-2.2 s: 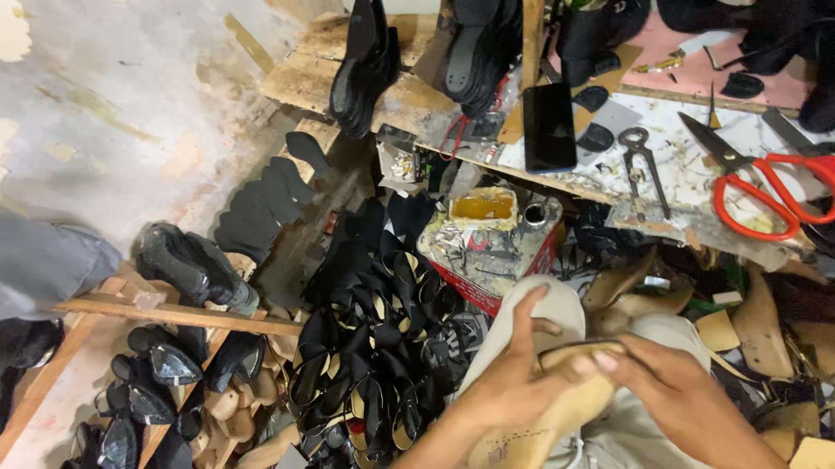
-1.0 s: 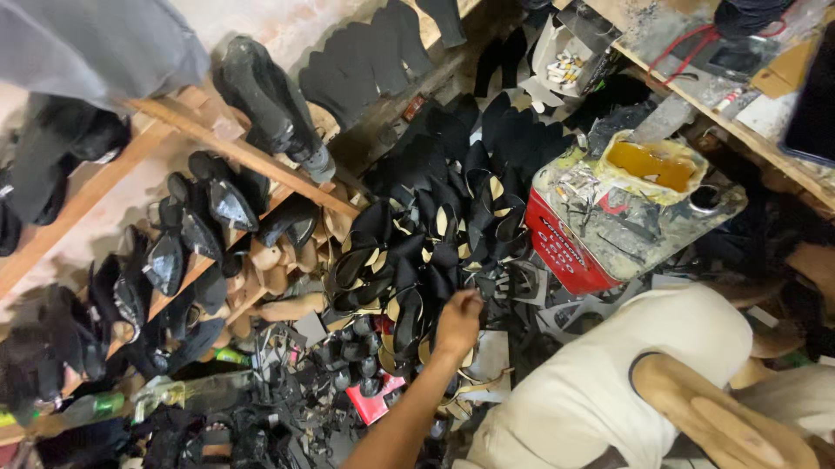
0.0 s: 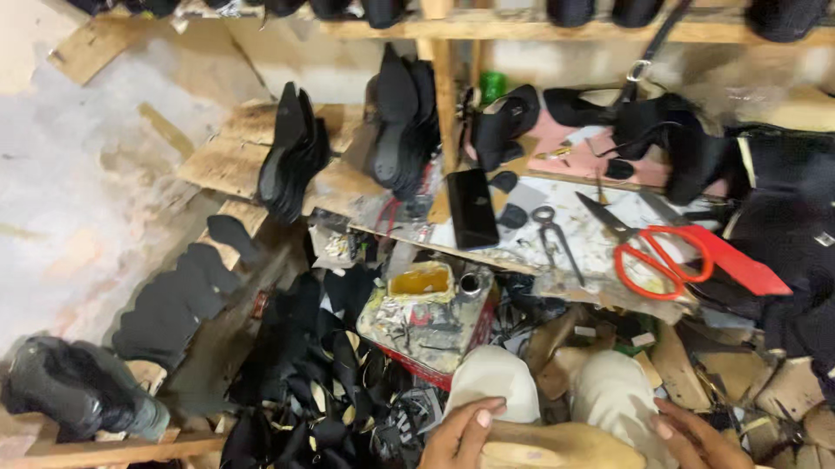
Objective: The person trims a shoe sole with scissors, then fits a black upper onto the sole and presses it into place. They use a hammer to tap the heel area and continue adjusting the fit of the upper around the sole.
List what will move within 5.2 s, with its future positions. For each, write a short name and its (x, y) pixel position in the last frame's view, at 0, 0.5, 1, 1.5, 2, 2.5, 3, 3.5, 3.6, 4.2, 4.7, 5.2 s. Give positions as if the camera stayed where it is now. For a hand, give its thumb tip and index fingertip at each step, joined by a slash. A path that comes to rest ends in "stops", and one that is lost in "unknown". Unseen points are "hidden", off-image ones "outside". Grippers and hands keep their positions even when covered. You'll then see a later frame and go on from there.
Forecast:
wooden shoe last with black sole: (561, 449) (555, 461) (540, 436) (527, 414) outside outside outside outside outside outside outside outside
black shoe upper with buckle strap: hidden hidden hidden hidden outside outside outside outside outside (521, 465) outside (506, 462)
left hand: (486, 412)/(493, 399) (474, 431)/(496, 446) (441, 417)/(459, 421) (474, 408)/(485, 410) outside outside/(491, 464) outside outside/(466, 448) outside/(477, 446) outside/(511, 447) outside/(467, 452) outside/(496, 430)
right hand: (657, 398)/(660, 390) (615, 391)/(614, 386) (540, 358)/(545, 359) (597, 343)/(596, 345) outside/(653, 457) outside outside outside outside outside outside outside

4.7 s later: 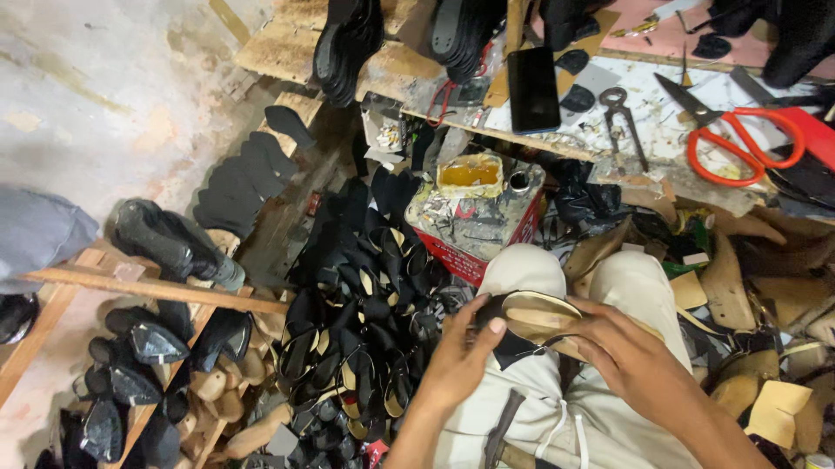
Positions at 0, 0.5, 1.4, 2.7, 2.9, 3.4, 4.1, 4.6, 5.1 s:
wooden shoe last with black sole: (564, 328) (573, 321) (581, 288) (581, 391) (564, 406) (587, 411) (560, 429) (556, 437) (553, 441)
black shoe upper with buckle strap: (511, 326) (519, 298) (531, 260) (559, 299) (560, 305) (583, 324) (553, 344) (546, 354) (545, 357)
left hand: (496, 321)/(485, 296) (519, 306)/(514, 271) (529, 276)/(530, 248) (589, 317)/(559, 267) (583, 332)/(558, 279) (603, 358)/(581, 302) (542, 362)/(532, 321) (529, 396)/(518, 358) (528, 409)/(515, 358)
right hand: (574, 348)/(569, 325) (581, 347)/(585, 318) (584, 303)/(590, 260) (596, 383)/(558, 386) (574, 397)/(551, 390) (607, 350)/(591, 306) (578, 360)/(568, 327) (573, 372)/(560, 341) (559, 380)/(556, 343)

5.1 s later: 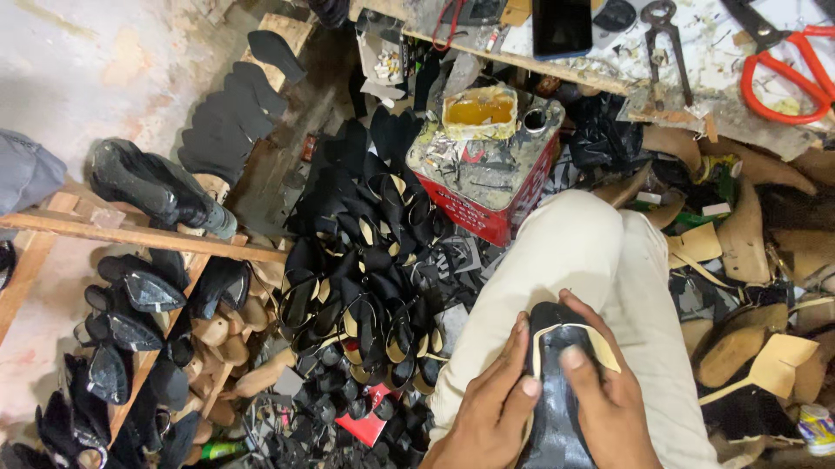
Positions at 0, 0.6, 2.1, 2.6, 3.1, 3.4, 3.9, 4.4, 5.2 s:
wooden shoe last with black sole: (558, 410) (547, 416) (581, 307) (597, 295) (629, 320) (629, 320) (629, 320) (612, 321) (628, 338)
black shoe upper with buckle strap: (556, 320) (538, 318) (497, 207) (511, 272) (553, 318) (519, 338) (467, 299) (442, 311) (496, 315)
left hand: (533, 376)/(521, 320) (546, 341)/(541, 296) (463, 216)/(480, 187) (477, 269)/(475, 246) (533, 342)/(531, 307) (477, 344)/(495, 293) (452, 308)/(443, 268) (452, 318)/(457, 284) (512, 338)/(507, 302)
right hand: (570, 347)/(568, 305) (570, 357)/(566, 309) (583, 338)/(591, 280) (610, 324)/(608, 302) (577, 355)/(581, 307) (574, 336)/(611, 294) (537, 390)/(532, 351) (560, 324)/(555, 295) (577, 380)/(576, 356)

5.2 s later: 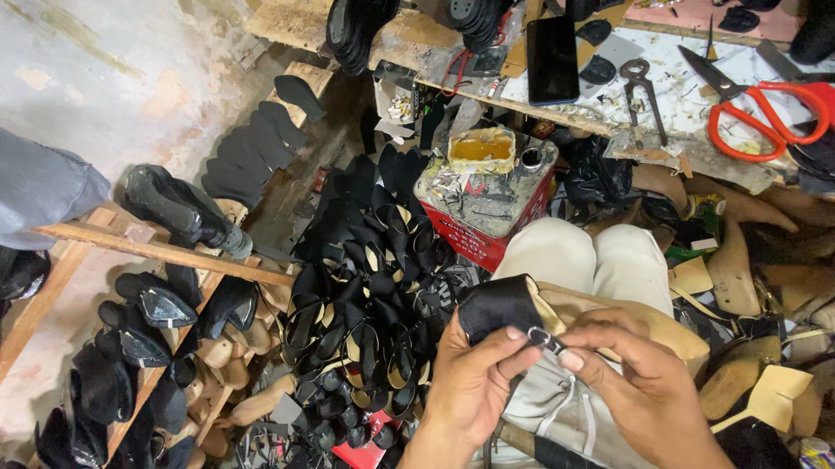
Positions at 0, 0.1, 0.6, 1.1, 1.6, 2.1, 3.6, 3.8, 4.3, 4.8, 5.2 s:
wooden shoe last with black sole: (616, 326) (616, 326) (594, 311) (635, 306) (648, 321) (650, 316) (503, 352) (506, 358) (517, 379) (527, 408) (523, 417)
black shoe upper with buckle strap: (498, 310) (485, 313) (530, 302) (573, 288) (590, 293) (586, 290) (492, 282) (498, 290) (506, 306) (509, 330) (511, 335)
left hand: (512, 327)/(507, 298) (494, 325)/(496, 300) (539, 295)/(516, 267) (581, 275)/(579, 255) (586, 307)/(596, 278) (590, 286)/(594, 253) (484, 295)/(482, 266) (491, 303)/(490, 278) (493, 342)/(482, 313) (500, 389)/(493, 351) (485, 384)/(489, 358)
right hand: (570, 367)/(568, 345) (580, 365)/(583, 342) (596, 335)/(602, 288) (647, 331)/(662, 294) (648, 351)/(665, 310) (659, 334)/(667, 293) (514, 297)/(501, 271) (517, 307)/(509, 284) (530, 320)/(525, 293) (533, 340)/(524, 311) (509, 373)/(520, 317)

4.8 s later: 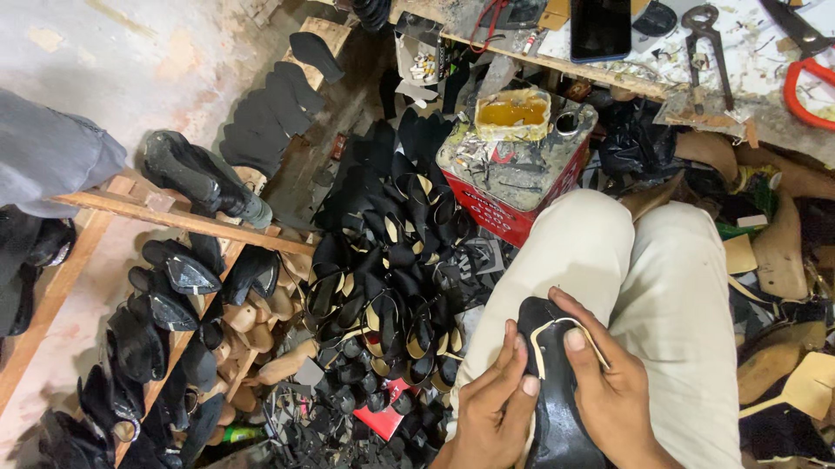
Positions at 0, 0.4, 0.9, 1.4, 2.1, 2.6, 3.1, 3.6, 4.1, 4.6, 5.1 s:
wooden shoe last with black sole: (558, 406) (554, 415) (548, 407) (560, 419) (553, 426) (542, 425) (538, 423) (547, 434) (546, 436) (545, 442) (548, 444)
black shoe upper with buckle strap: (540, 320) (542, 325) (533, 324) (555, 333) (551, 340) (536, 337) (533, 339) (527, 343) (525, 349) (528, 357) (531, 357)
left hand: (528, 382)/(522, 341) (512, 375)/(517, 347) (520, 369)/(533, 270) (535, 385)/(580, 309) (535, 391)/(579, 317) (527, 392)/(563, 315) (524, 391)/(561, 320) (515, 405)/(553, 324) (507, 408)/(551, 351) (520, 412)/(561, 364) (527, 413)/(559, 368)
right hand: (568, 333)/(558, 300) (539, 367)/(554, 307) (530, 370)/(546, 302) (551, 388)/(574, 360) (551, 386)/(571, 382) (549, 385)/(560, 371) (542, 386)/(555, 379) (573, 381)/(602, 350) (579, 392)/(582, 378) (565, 413)/(561, 395) (571, 409)/(574, 400)

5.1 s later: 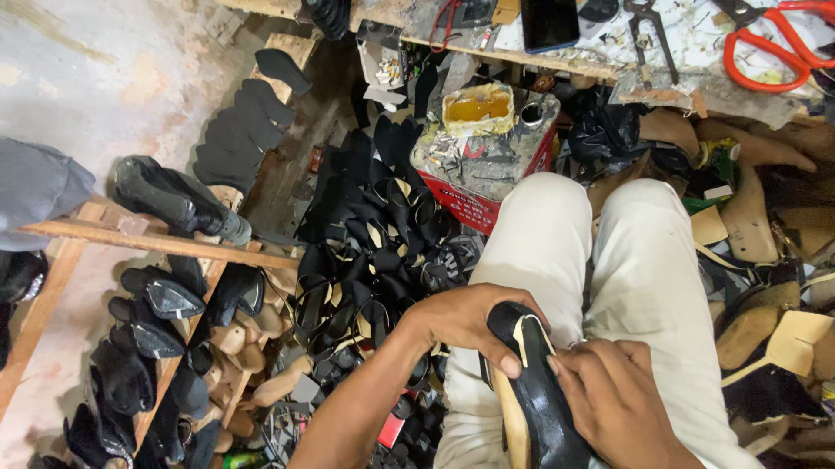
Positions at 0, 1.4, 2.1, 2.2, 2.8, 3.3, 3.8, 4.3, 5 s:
wooden shoe last with black sole: (538, 406) (521, 367) (622, 238) (624, 237) (634, 245) (623, 248) (628, 233) (592, 221) (601, 248)
black shoe upper with buckle strap: (514, 326) (484, 294) (558, 228) (563, 228) (567, 234) (558, 240) (569, 230) (566, 216) (555, 243)
left hand: (514, 378)/(542, 334) (499, 348)/(515, 284) (562, 260)/(548, 201) (546, 240)/(543, 201) (549, 227)/(549, 208) (545, 241)/(544, 214) (563, 245)/(549, 199) (541, 221)/(543, 198) (564, 280)/(550, 214)
right hand: (557, 372)/(558, 362) (516, 428)/(521, 322) (570, 266)/(577, 198) (570, 264)/(581, 200) (568, 271)/(584, 212) (562, 272)/(580, 214) (570, 267)/(578, 203) (572, 248)/(581, 193) (568, 277)/(574, 215)

